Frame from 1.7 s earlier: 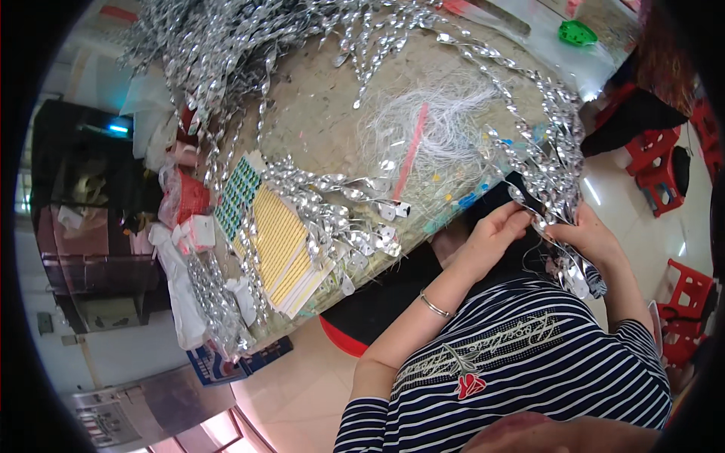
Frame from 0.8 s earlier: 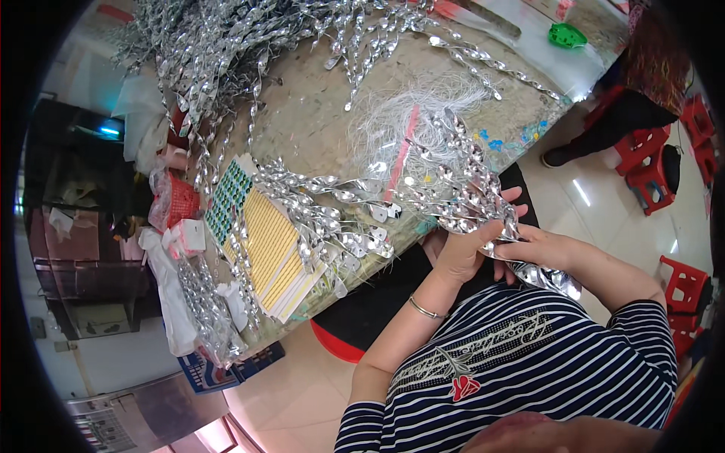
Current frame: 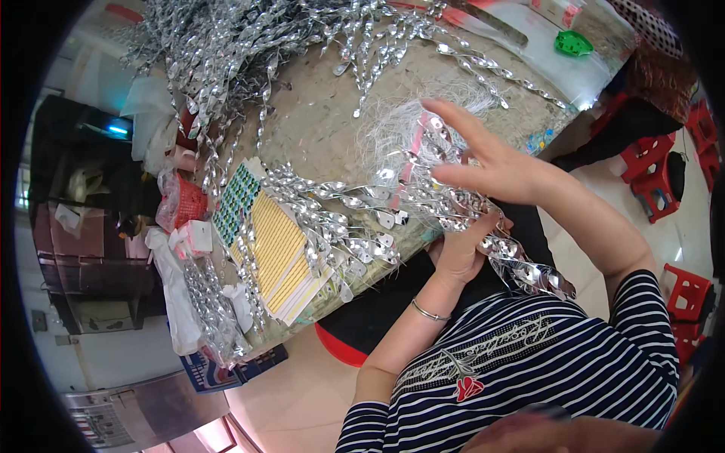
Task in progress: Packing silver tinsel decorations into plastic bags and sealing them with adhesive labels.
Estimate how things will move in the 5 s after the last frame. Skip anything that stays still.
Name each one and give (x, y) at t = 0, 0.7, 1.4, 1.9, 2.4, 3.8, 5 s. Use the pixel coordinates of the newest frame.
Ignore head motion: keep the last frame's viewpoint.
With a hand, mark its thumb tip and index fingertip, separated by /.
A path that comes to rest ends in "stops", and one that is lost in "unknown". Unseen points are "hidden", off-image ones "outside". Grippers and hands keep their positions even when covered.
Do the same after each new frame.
bunch of silver twisted tinsel strands: (473, 215) (454, 206) (482, 190) (530, 174) (526, 185) (498, 168) (425, 101)
clear plastic bag with pink strip: (372, 147) (372, 147) (372, 147) (375, 140) (375, 146) (389, 135) (392, 136)
left hand: (493, 215)/(490, 202) (483, 211)/(473, 195) (507, 191)/(497, 179) (417, 164)/(400, 153) (399, 166)/(388, 162) (402, 147)/(401, 140) (422, 161)/(423, 151)
right hand: (440, 167)/(430, 106) (479, 252)/(474, 178) (491, 246)/(482, 196) (533, 216)/(525, 187) (530, 227)/(519, 193) (513, 204)/(505, 182) (432, 128)/(434, 135)

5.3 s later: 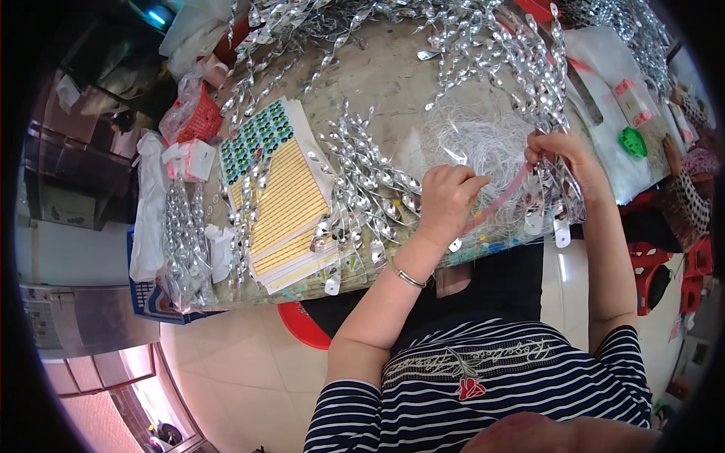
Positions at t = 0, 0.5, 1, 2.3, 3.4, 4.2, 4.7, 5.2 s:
bunch of silver twisted tinsel strands: (548, 119) (519, 131) (506, 137) (577, 166) (559, 269) (562, 283) (559, 276) (548, 266)
clear plastic bag with pink strip: (459, 153) (458, 151) (449, 150) (514, 155) (526, 158) (529, 161) (537, 172) (527, 167)
left hand: (477, 189)/(485, 183) (475, 192)/(485, 182) (476, 191)/(482, 184) (494, 207)/(495, 199) (516, 199)/(516, 194) (517, 194)/(519, 179) (529, 205)/(532, 192) (535, 197)/(537, 188)
right hand: (540, 139)/(533, 145) (515, 155)/(508, 166) (503, 161)/(499, 171) (568, 186)/(562, 184) (553, 310)/(559, 270) (553, 324)/(558, 288) (549, 314)/(555, 279) (549, 302)/(556, 273)

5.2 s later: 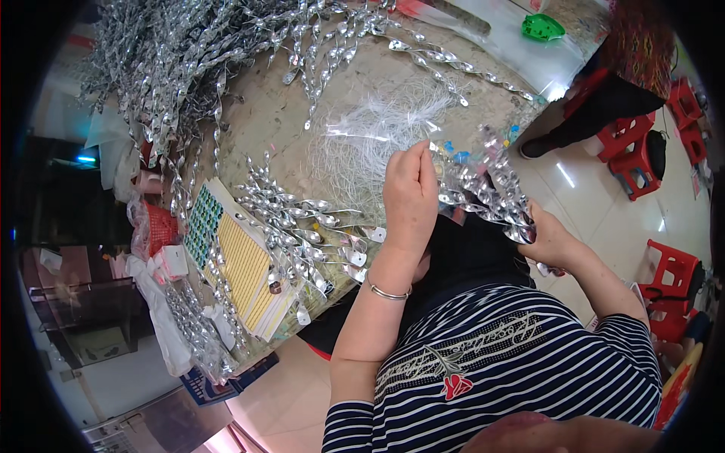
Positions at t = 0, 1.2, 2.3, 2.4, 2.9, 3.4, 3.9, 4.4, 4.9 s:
bunch of silver twisted tinsel strands: (502, 206) (498, 190) (505, 178) (503, 177) (501, 177) (506, 175) (508, 182) (506, 177) (482, 176)
clear plastic bag with pink strip: (379, 142) (377, 144) (385, 138) (387, 137) (392, 142) (394, 141) (389, 141) (384, 139) (349, 124)
left hand: (427, 156)/(428, 144) (437, 151)/(437, 139) (446, 173)/(451, 156) (440, 172)/(444, 157) (428, 156)/(427, 153) (438, 171)/(439, 164) (448, 168)/(450, 158) (467, 177)/(472, 164) (448, 177)/(436, 159)
right hand: (520, 243)/(515, 208) (523, 222)/(519, 182) (537, 208)/(528, 170) (538, 207)/(528, 169) (541, 205)/(528, 170) (541, 203)/(532, 168) (533, 210)/(530, 177) (528, 208)/(525, 171) (494, 204)/(493, 164)

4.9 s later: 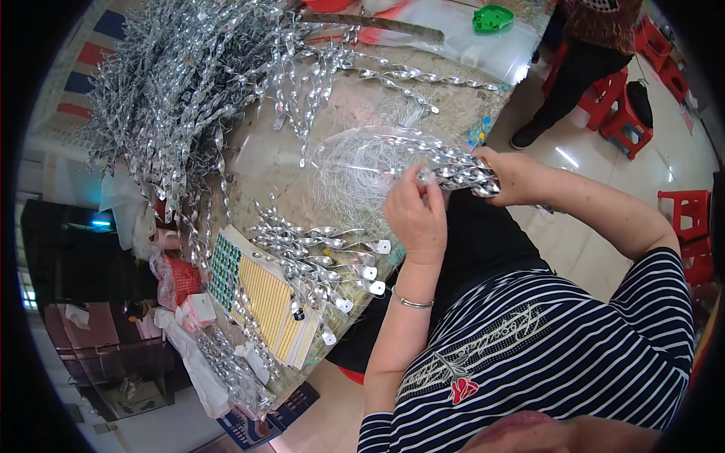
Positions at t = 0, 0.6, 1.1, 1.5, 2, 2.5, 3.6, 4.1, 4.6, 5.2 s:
bunch of silver twisted tinsel strands: (467, 172) (410, 171) (410, 177) (398, 177) (391, 168) (389, 182) (387, 209) stops
clear plastic bag with pink strip: (334, 153) (288, 174) (275, 166) (283, 163) (307, 157) (296, 166) stops
left hand: (432, 180)/(417, 166) (388, 186)/(380, 182) (382, 180)/(375, 173) (382, 182)/(356, 166) (457, 243)/(451, 233) (431, 223)/(442, 212) (411, 237)/(415, 217) stops
right hand: (484, 196)/(475, 159) (437, 193)/(419, 157) (430, 206)/(412, 156) (410, 201)/(401, 159) (398, 201)/(403, 169) (386, 206)/(392, 169) (387, 191)/(392, 199) (388, 178)/(390, 181) (383, 176)/(387, 171) (395, 168)/(390, 145)

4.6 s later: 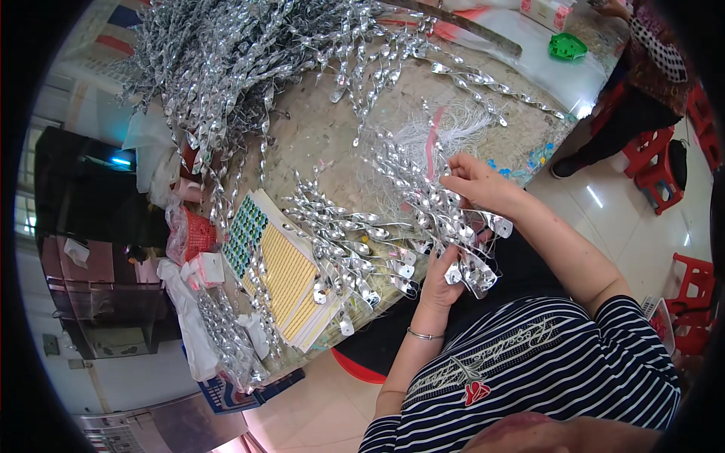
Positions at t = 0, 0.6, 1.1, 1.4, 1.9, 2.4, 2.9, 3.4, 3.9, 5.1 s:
single silver twisted tinsel strand: hidden (456, 157) (466, 147) (453, 149) (446, 148) (441, 149) (458, 133) (472, 120) (462, 118) (497, 173)
left hand: (452, 245)/(462, 221) (451, 242)/(460, 224) (460, 242)/(467, 224) (461, 237)/(469, 218) (465, 238)/(466, 218) (462, 242)/(458, 223) (462, 242)/(458, 222) (458, 243)/(455, 222) (452, 244)/(455, 223) (452, 239)/(451, 222)
right hand: (441, 176)/(444, 171) (455, 171)/(454, 146) (461, 158)/(466, 139) (451, 164)/(450, 151) (445, 162)/(441, 156) (441, 164)/(435, 152) (461, 154)/(458, 120) (470, 142)/(467, 100) (468, 145)/(457, 99) (500, 186)/(489, 156)

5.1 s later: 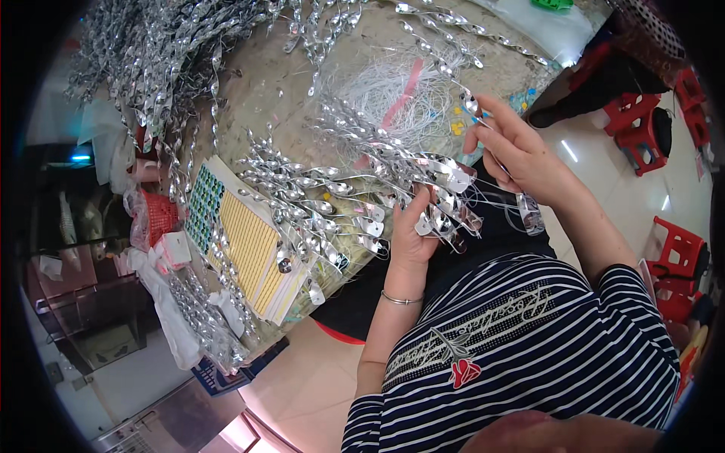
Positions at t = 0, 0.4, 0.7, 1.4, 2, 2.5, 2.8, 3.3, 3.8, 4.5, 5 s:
bunch of silver twisted tinsel strands: (399, 164) (396, 162) (392, 160) (388, 156) (392, 156) (394, 156) (392, 154) (390, 152) (389, 152) (394, 145) (388, 139)
single silver twisted tinsel strand: (476, 116) (473, 137) (495, 130) (538, 110) (538, 106) (565, 88) (556, 120) (473, 149) (432, 130) hidden hidden
left hand: (425, 191)/(423, 173) (419, 176)/(424, 166) (421, 174)/(413, 164) (424, 172)/(414, 164) (427, 177)/(413, 162) (428, 179)/(410, 161) (426, 178)/(408, 162) (430, 175)/(414, 166) (434, 174)/(423, 162) stops
right hand: (480, 131)/(465, 97) (480, 168)/(465, 148) (502, 163)/(485, 153) (533, 142)/(509, 132) (527, 134)/(508, 134) (578, 82)/(555, 80) (554, 98)/(539, 110) (493, 158)/(480, 161) (451, 141)/(432, 119) (406, 89)/(377, 60) (373, 92)/(359, 87)

